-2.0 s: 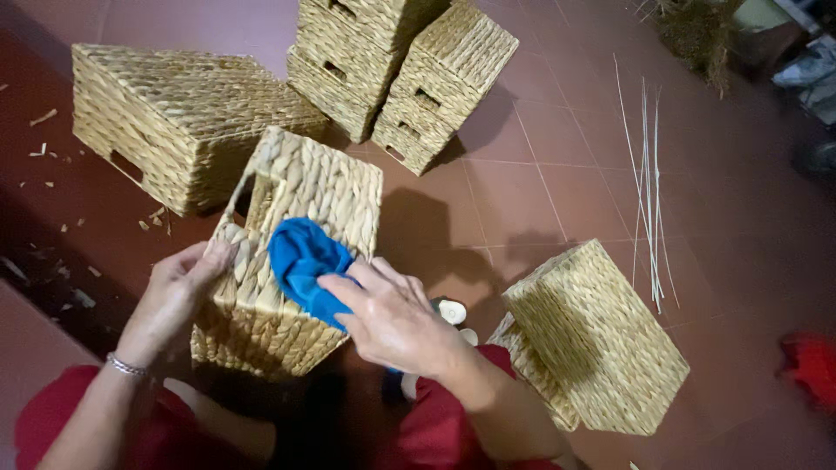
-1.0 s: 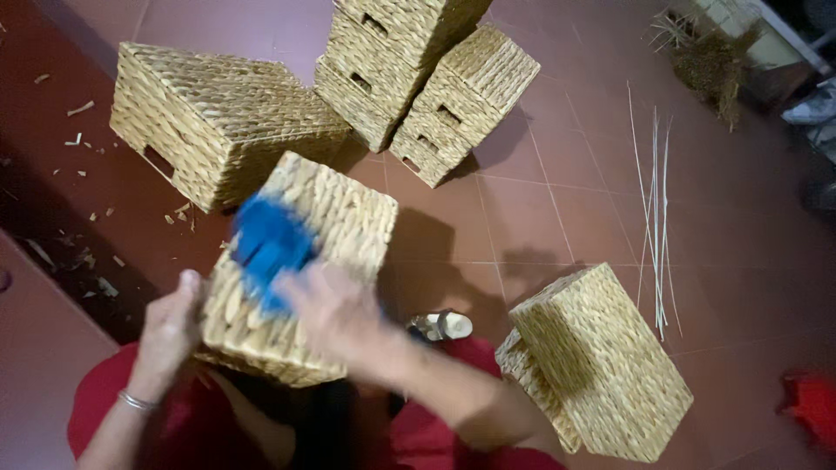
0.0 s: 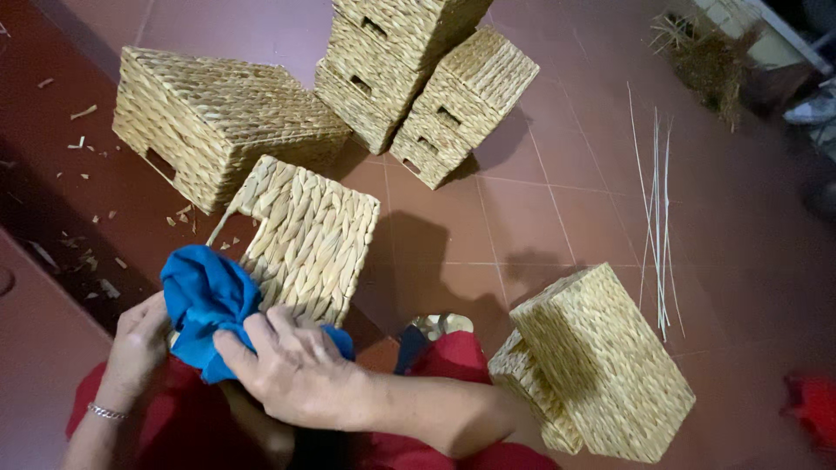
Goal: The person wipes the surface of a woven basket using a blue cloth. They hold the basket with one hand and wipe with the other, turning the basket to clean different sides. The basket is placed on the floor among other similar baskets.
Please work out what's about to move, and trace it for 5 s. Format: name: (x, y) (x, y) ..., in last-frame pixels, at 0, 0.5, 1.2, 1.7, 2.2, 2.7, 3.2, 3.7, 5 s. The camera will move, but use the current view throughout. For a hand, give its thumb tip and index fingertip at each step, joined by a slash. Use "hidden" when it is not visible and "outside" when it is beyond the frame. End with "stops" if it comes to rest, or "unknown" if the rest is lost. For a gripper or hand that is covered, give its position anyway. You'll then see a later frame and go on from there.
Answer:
woven basket with handle cutouts: (281, 261) (274, 275) (272, 271) (271, 264) (266, 273) (274, 258) (264, 273) (271, 269) (270, 269)
blue cloth: (216, 311) (314, 171) (295, 200) (229, 288) (302, 187) (189, 334) (292, 199) (275, 257) (310, 169)
left hand: (174, 296)/(197, 297) (175, 294)/(199, 291) (165, 290)/(193, 291) (155, 285)/(181, 291) (160, 290)/(184, 294) (138, 289)/(170, 299) (165, 287)/(192, 292) (171, 290)/(195, 289) (177, 286)/(205, 291)
right hand: (267, 352)/(238, 334) (341, 206)/(333, 180) (335, 226)/(320, 205) (277, 328)/(257, 311) (343, 211)/(328, 195) (249, 378)/(237, 357) (324, 216)/(319, 191) (275, 312)/(257, 236) (312, 187)/(322, 171)

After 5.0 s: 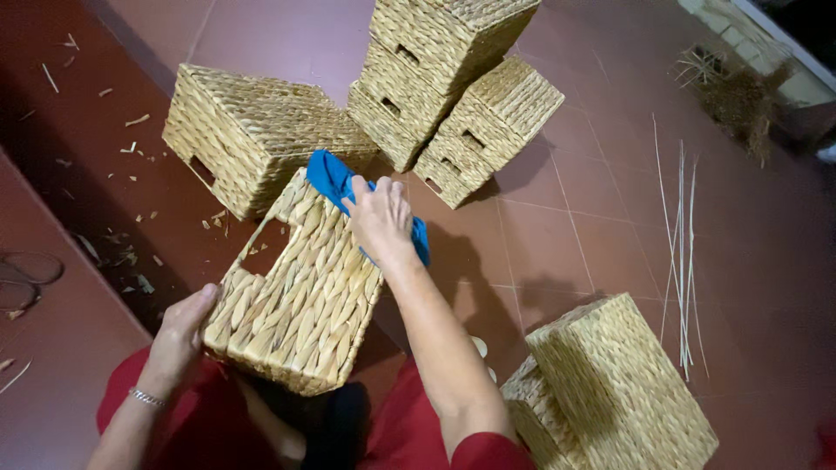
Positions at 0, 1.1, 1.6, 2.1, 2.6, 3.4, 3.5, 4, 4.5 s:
blue cloth: (342, 187) (300, 257) (300, 262) (323, 247) (271, 235) (264, 256) (263, 254) (260, 256) (301, 256)
left hand: (208, 291)/(233, 296) (221, 256)/(209, 245) (257, 273)/(236, 241) (297, 245)/(290, 224) (86, 231)/(89, 191) (33, 269)/(38, 237) (30, 269)/(35, 238) (16, 269)/(16, 240) (187, 230)/(146, 178)
right hand: (343, 203)/(353, 189) (378, 233)/(370, 224) (365, 238)/(389, 190) (402, 223)/(419, 183) (491, 192)/(472, 175) (497, 191)/(482, 179) (500, 192)/(486, 180) (510, 199)/(497, 182) (510, 199)/(494, 184)

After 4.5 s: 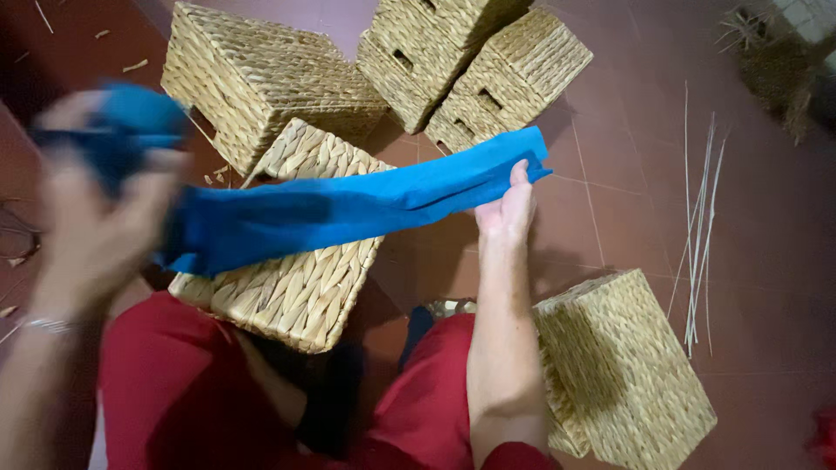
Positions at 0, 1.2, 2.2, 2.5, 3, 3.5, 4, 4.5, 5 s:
woven basket with handle cutouts: (285, 242) (285, 242) (285, 242) (285, 242) (284, 241) (300, 240) (296, 232) (292, 235) (296, 225)
blue cloth: (300, 213) (272, 219) (266, 257) (262, 284) (352, 160) (312, 207) (261, 267) (352, 137) (233, 337)
left hand: (173, 177)/(125, 117) (242, 260)/(231, 196) (229, 294)/(228, 266) (203, 328)/(211, 300) (212, 269)/(224, 257) (202, 269)/(223, 270) (189, 269)/(218, 275) (197, 275)/(222, 280) (187, 271)/(218, 274)
right hand: (527, 162)/(510, 145) (274, 262)/(248, 184) (276, 282)/(269, 211) (278, 307)/(235, 264) (372, 183)/(363, 161) (348, 222)/(346, 212) (299, 289)/(300, 269) (362, 167)/(372, 149) (285, 336)/(269, 320)

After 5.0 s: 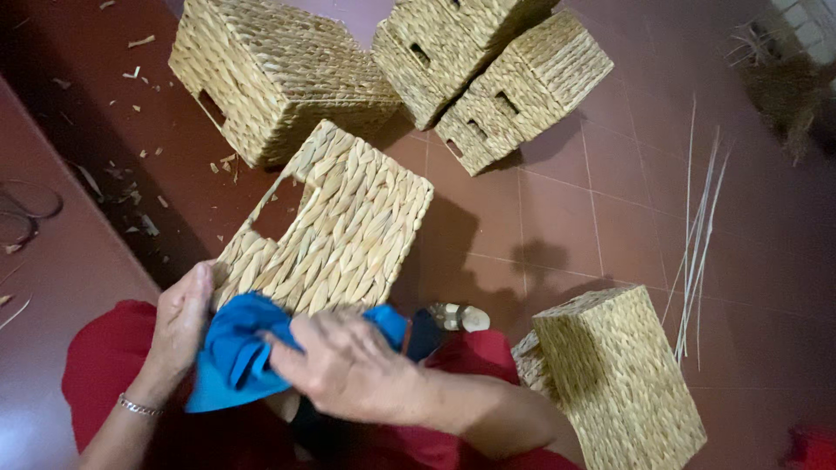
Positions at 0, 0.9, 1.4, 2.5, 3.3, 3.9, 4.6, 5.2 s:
woven basket with handle cutouts: (323, 238) (326, 245) (322, 241) (320, 247) (305, 256) (359, 301) (364, 265) (339, 272)
blue cloth: (255, 350) (321, 240) (298, 266) (381, 234) (346, 330) (429, 316) (423, 277) (420, 231)
left hand: (202, 272)/(231, 275) (216, 273)/(238, 283) (214, 272)/(231, 288) (207, 277)/(225, 284) (233, 196)/(255, 204) (372, 198)/(374, 214) (304, 225)/(305, 251) (268, 263)/(269, 268)
right hand: (306, 350)/(291, 334) (322, 273)/(326, 245) (317, 293)/(290, 254) (387, 251)/(386, 233) (347, 381)/(334, 340) (430, 355)/(438, 313) (417, 300)/(426, 266) (409, 244)/(420, 218)

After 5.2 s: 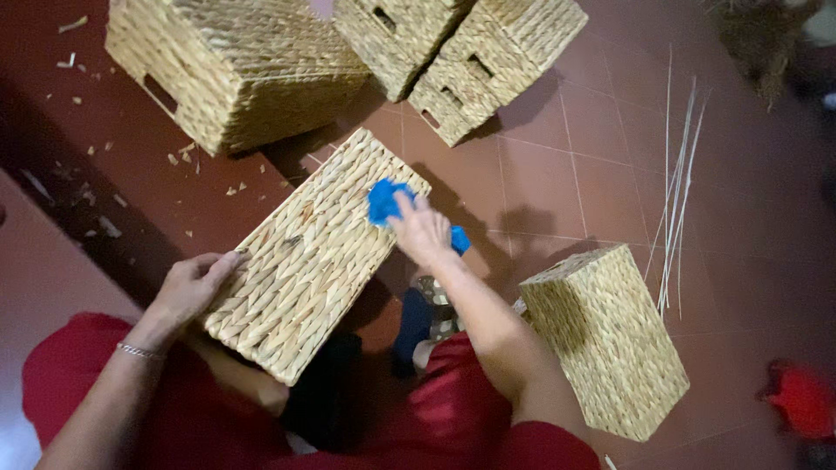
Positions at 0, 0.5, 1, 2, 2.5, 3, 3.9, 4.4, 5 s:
blue cloth: (395, 205) (264, 322) (354, 185) (340, 238) (378, 225) (330, 328) (305, 352) (409, 213) (379, 216)
left hand: (237, 252)/(239, 256) (232, 255)/(242, 268) (231, 255)/(248, 277) (232, 265)/(244, 288) (229, 271)/(238, 292) (221, 273)/(229, 293) (219, 273)/(225, 290) (223, 271)/(231, 289) (228, 270)/(238, 288)
right hand: (384, 220)/(393, 191) (280, 332)/(258, 315) (337, 208)/(353, 176) (340, 268)/(347, 241) (385, 247)/(382, 225) (336, 357)/(328, 317) (312, 378)/(303, 331) (406, 224)/(416, 194) (368, 239)/(380, 197)

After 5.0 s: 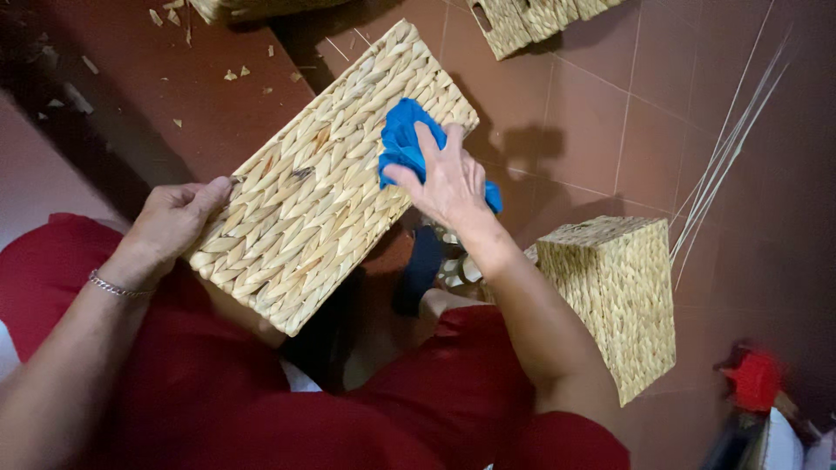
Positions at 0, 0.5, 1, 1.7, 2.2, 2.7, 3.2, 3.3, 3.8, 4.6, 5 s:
blue cloth: (411, 146) (431, 65) (231, 219) (377, 114) (319, 188) (382, 163) (413, 153) (453, 133) (294, 301) (294, 264) (371, 139)
left hand: (224, 181)/(235, 201) (226, 175)/(237, 204) (184, 156)/(240, 199) (191, 159)/(238, 198) (205, 163)/(231, 195) (202, 162)/(227, 192) (212, 173)/(227, 192) (212, 170)/(226, 192) (200, 163)/(218, 191) (187, 153)/(219, 190) (194, 151)/(233, 184)
right hand: (394, 172)/(417, 123) (416, 83)/(448, 39) (253, 252)/(245, 199) (369, 140)/(394, 111) (351, 202)/(330, 172) (375, 196)/(395, 166) (416, 192)/(419, 175) (434, 160)/(457, 122) (308, 326)/(292, 286) (327, 280)/(295, 251) (371, 162)/(386, 121)

